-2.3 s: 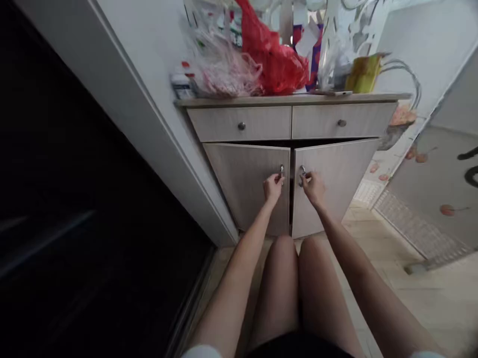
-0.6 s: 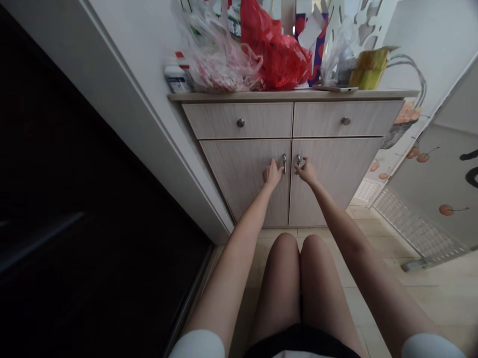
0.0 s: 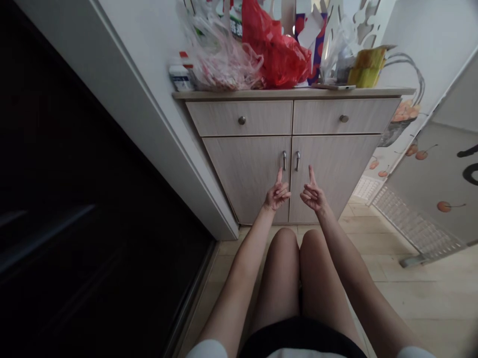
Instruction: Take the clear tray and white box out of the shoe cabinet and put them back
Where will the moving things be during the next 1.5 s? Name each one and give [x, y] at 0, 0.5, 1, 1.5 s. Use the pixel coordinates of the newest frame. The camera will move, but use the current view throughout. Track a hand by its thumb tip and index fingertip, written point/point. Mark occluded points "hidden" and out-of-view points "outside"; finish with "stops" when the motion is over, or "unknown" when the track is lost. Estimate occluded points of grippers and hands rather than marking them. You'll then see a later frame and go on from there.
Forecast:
left-hinged wooden cabinet door: [252, 179] [252, 179] [252, 179] [243, 192]
left hand: [283, 183]/[283, 170] [284, 172]/[280, 167] [284, 171]/[285, 169] [260, 200]/[262, 197]
right hand: [304, 185]/[306, 168] [301, 171]/[301, 167] stops

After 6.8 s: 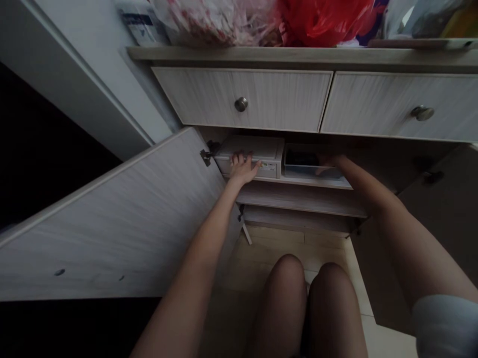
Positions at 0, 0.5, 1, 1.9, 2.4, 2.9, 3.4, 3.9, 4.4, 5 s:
left-hinged wooden cabinet door: [127, 231] [127, 231] [127, 231] [127, 231] [127, 231] [186, 224] [232, 218] [257, 197] [256, 188] [257, 185]
right-hinged wooden cabinet door: [426, 244] [426, 244] [426, 244] [426, 244] [426, 244] [444, 237] [394, 216] [365, 201] [364, 194] [365, 193]
left hand: [259, 161]/[251, 153] [260, 162]/[251, 153] [259, 162]/[251, 153] [258, 160]/[251, 153] [204, 213]/[180, 190] unknown

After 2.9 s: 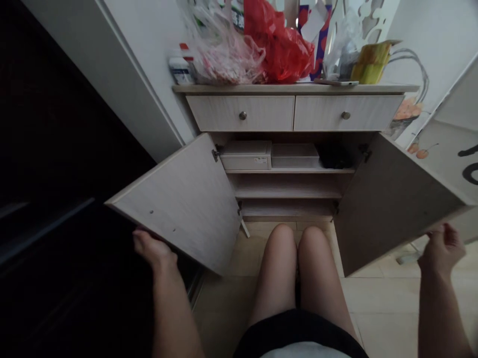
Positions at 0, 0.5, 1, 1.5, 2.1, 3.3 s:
left-hinged wooden cabinet door: [208, 194] [238, 191] [253, 181] [252, 175] stops
right-hinged wooden cabinet door: [388, 199] [352, 188] [332, 180] [332, 175] stops
right hand: [436, 223]/[437, 217] [357, 207]/[360, 205] [304, 169]/[307, 173] [298, 160]/[300, 163] [296, 158]/[299, 158] [312, 172]/[308, 189]

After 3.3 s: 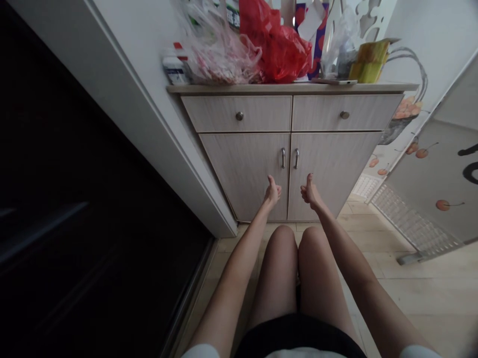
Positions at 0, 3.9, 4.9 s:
left hand: [268, 175]/[275, 193] [189, 198]/[189, 195] [274, 163]/[277, 166]
right hand: [311, 173]/[306, 191] [401, 182]/[399, 173] [318, 162]/[316, 162]

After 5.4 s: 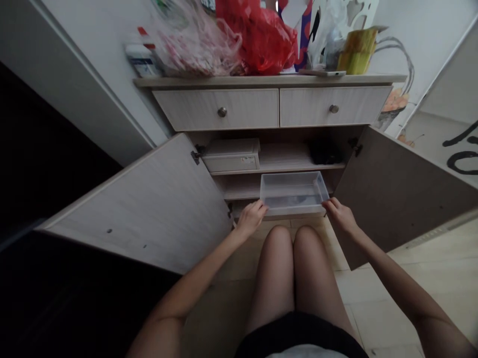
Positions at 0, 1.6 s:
clear plastic tray: [294, 193] [291, 213]
right hand: [325, 206]/[322, 205] [314, 163]/[319, 156]

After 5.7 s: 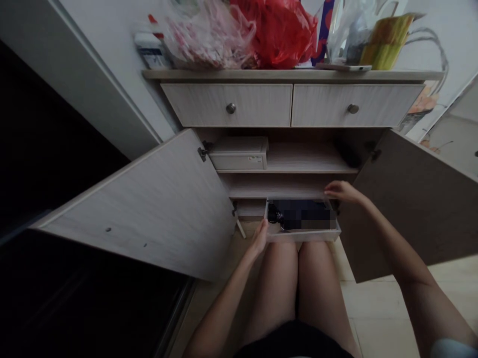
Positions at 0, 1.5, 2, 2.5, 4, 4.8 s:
clear plastic tray: [301, 219] [302, 219] [302, 219] [302, 219] [315, 217] [328, 203]
white plastic box: [239, 153] [239, 153] [239, 153] [239, 153] [260, 167] [249, 195]
blue plaid folded umbrella: [347, 153] [313, 224] [309, 229] stops
left hand: [265, 216]/[271, 220] [268, 216]/[273, 216] [267, 216]/[271, 215] [258, 188]/[254, 184] [231, 167]/[236, 172] [211, 196]/[220, 198]
right hand: [325, 194]/[323, 194] [337, 218]/[329, 213] [332, 208]/[327, 206] [328, 213]/[322, 212] [345, 217]/[340, 216] [360, 201]/[352, 202]

